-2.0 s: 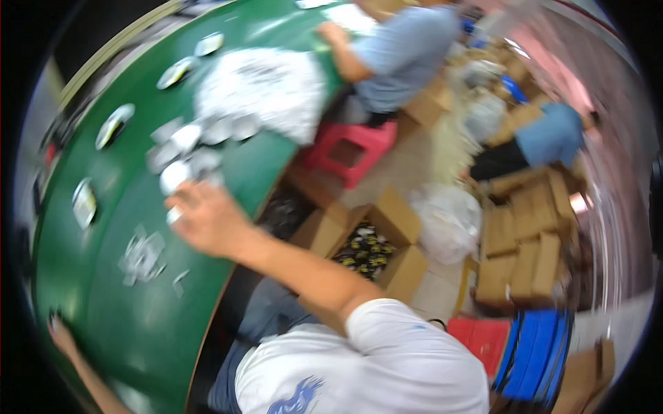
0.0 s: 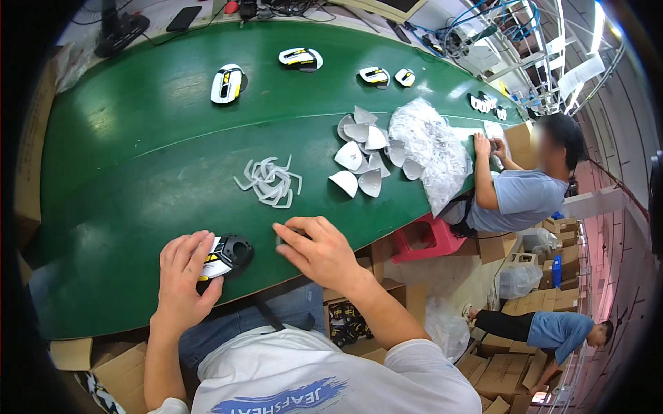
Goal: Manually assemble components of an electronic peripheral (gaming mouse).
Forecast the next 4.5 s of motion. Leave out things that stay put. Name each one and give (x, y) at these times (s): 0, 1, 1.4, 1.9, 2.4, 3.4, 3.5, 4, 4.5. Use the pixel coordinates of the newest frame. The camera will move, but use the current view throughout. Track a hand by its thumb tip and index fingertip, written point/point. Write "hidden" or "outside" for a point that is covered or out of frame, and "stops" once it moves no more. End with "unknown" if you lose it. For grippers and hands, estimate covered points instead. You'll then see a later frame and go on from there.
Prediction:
translucent bent plastic strip: (279, 238) (286, 234) (279, 229) (258, 274) (246, 286) hidden hidden hidden hidden
left hand: (211, 280)/(209, 237) (213, 276)/(214, 233) (212, 275)/(212, 232) (248, 290)/(244, 267) (261, 300)/(259, 297) (230, 274)/(223, 234) (230, 275)/(223, 235) (232, 275)/(228, 232) (219, 275)/(217, 234)
right hand: (281, 248)/(277, 225) (297, 243)/(296, 229) (289, 241)/(289, 232) (279, 259)/(274, 255) (262, 314)/(258, 279) (255, 261)/(238, 244) (256, 262)/(238, 245) (278, 261)/(246, 251) (278, 262)/(236, 253)

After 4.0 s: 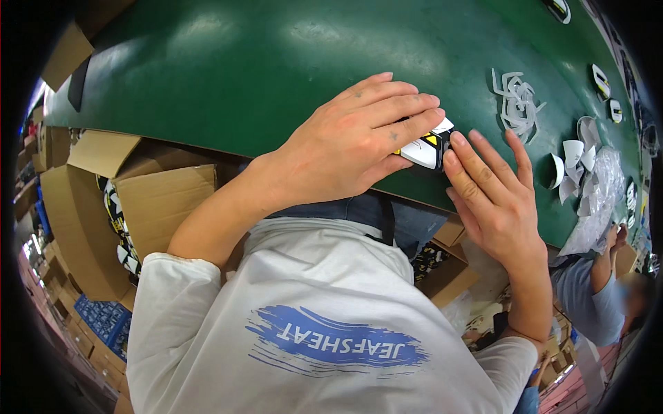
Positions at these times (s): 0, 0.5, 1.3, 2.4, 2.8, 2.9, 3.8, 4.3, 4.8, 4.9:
white, black and yellow gaming mouse: (425, 143) (410, 134) (401, 125) (409, 128) (413, 129) (411, 131) (430, 139) (425, 144) stops
white curved mouse cover: (557, 171) (557, 171) (557, 171) (518, 178) (519, 193) (512, 190) (494, 179) (457, 157) stops
left hand: (399, 161)/(443, 116) (380, 151)/(427, 108) (363, 137)/(405, 93) (374, 146)/(412, 98) (384, 149)/(426, 94) (396, 145)/(432, 87) (404, 158)/(443, 104) (401, 163)/(438, 107) (406, 162)/(445, 108) (406, 160)/(444, 105)
right hand: (457, 185)/(443, 151) (454, 185)/(433, 146) (526, 162)/(543, 143) (499, 181)/(524, 163) (494, 196)/(521, 169) (486, 194)/(514, 165) (460, 191)/(494, 152) (439, 172)/(457, 137) (436, 177)/(454, 132) (450, 175)/(470, 128)

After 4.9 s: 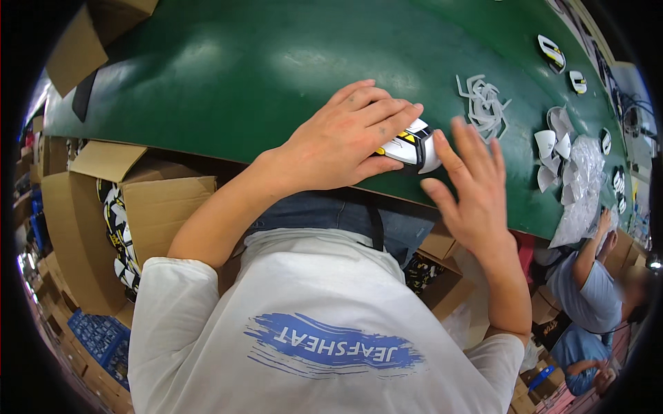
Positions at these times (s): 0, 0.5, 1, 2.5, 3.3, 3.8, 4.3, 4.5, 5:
white, black and yellow gaming mouse: (406, 144) (408, 138) (407, 139) (361, 114) (354, 133) (87, 238) (123, 256) (126, 255) hidden
white curved mouse cover: (431, 152) (431, 149) (433, 151) (400, 131) (388, 129) (83, 232) (119, 252) hidden hidden
white curved mouse cover: (546, 178) (546, 178) (546, 178) (546, 178) (546, 178) (533, 159) (522, 144) (532, 174) (520, 181)
left hand: (391, 162)/(421, 108) (394, 159)/(420, 101) (395, 160)/(416, 101) (351, 118)/(362, 80) (308, 136)/(336, 88) (93, 248)/(88, 235) (123, 258)/(111, 256) (125, 264)/(118, 262) (107, 115)/(94, 96)
right hand: (433, 173)/(446, 127) (500, 44)/(517, 7) (474, 52)/(485, 14) (384, 154)/(399, 112) (423, 162)/(427, 151) (533, 183)/(544, 178) (537, 163)/(541, 151) (544, 187)/(545, 168) (521, 181)/(544, 169)

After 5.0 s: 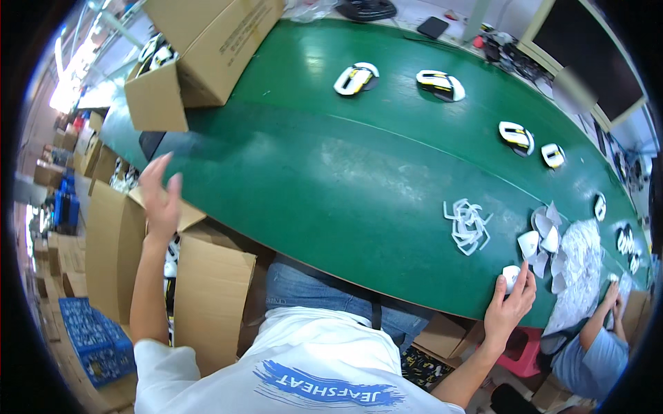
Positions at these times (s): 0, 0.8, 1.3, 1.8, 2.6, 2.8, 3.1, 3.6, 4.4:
white curved mouse cover: (511, 277) (482, 259) (491, 284) (491, 284) (491, 284) hidden hidden hidden hidden
white, black and yellow gaming mouse: (356, 79) (424, 68) (376, 72) (337, 98) (324, 100) (321, 96) (305, 84) (124, 273) (144, 264)
white, black and yellow gaming mouse: (440, 85) (440, 85) (392, 94) (354, 127) (346, 123) (340, 122) (323, 118) (131, 267) (156, 270)
white, black and yellow gaming mouse: (516, 138) (516, 138) (516, 138) (496, 103) (500, 125) (487, 116) (489, 113) (319, 139) (159, 268)
white, black and yellow gaming mouse: (553, 155) (553, 155) (553, 155) (553, 155) hidden hidden hidden (270, 137) (113, 265)
left hand: (174, 180)/(167, 160) (415, 46)/(415, 42) (388, 106)/(380, 82) (326, 130)/(323, 106) (344, 139)/(330, 113) (345, 137)/(329, 114) (347, 133)/(324, 102) (140, 260)/(134, 259) (170, 267)/(152, 260)
right hand: (504, 278)/(527, 263) (487, 265)/(508, 253) (512, 198)/(525, 185) (485, 98)/(494, 95) (488, 129)/(508, 109) (467, 118)/(497, 111) (484, 119)/(505, 111) (337, 162)/(324, 116) (173, 276)/(148, 251)

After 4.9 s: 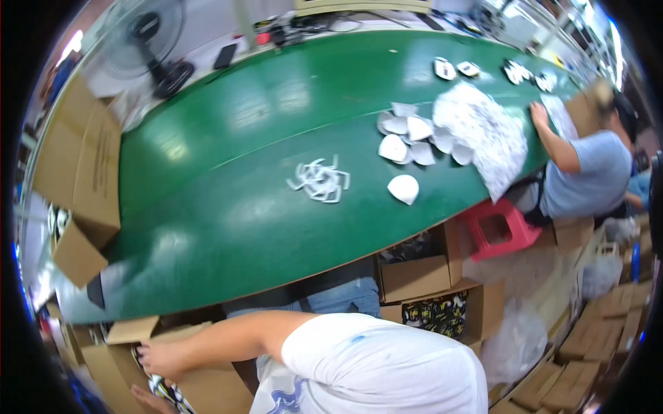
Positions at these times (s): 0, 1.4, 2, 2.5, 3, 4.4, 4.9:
pile of translucent plastic strips: (319, 180) (275, 206) hidden hidden hidden hidden (372, 199)
left hand: (130, 384)/(126, 378) (335, 202)/(338, 189) (338, 238)/(347, 226) (350, 241)/(353, 230) (358, 235)/(364, 223) (358, 229)/(361, 219) (377, 215)/(379, 206)
right hand: (178, 387)/(156, 373) (378, 271)/(376, 271) (344, 144)/(348, 137) (337, 104)/(341, 96) (345, 110)/(349, 102) (398, 197)/(404, 189) (448, 264)/(457, 261)

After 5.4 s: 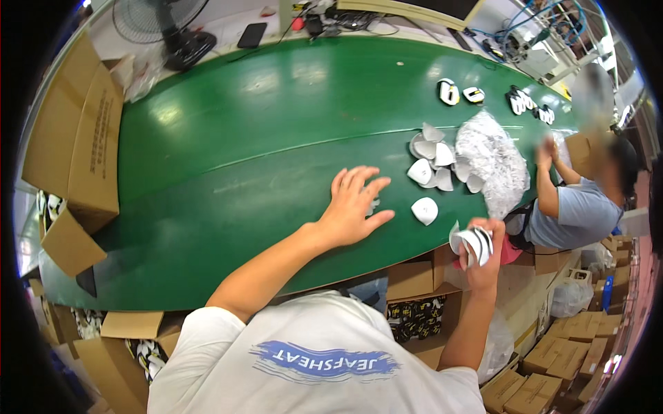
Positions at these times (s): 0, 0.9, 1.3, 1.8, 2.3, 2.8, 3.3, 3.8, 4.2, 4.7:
stack of white mouse covers: (471, 245) (243, 211) (242, 215) (241, 215) (235, 216) (233, 207) (236, 203) (237, 189) (237, 198) (244, 202)
left hand: (384, 207)/(384, 184) (231, 185)/(236, 169) (236, 190)/(237, 174) (233, 190)/(235, 176) (221, 191)/(225, 176) (215, 189)/(220, 171) (198, 191)/(202, 175) (181, 191)/(180, 177) (209, 223)/(201, 208) (236, 239)/(234, 222)
right hand: (461, 244)/(483, 227) (235, 198)/(228, 181) (235, 203)/(229, 185) (236, 205)/(227, 186) (233, 208)/(220, 184) (236, 203)/(223, 190) (229, 206)/(226, 196) (227, 222)/(213, 210) (247, 247)/(237, 237) (313, 228)/(306, 207)

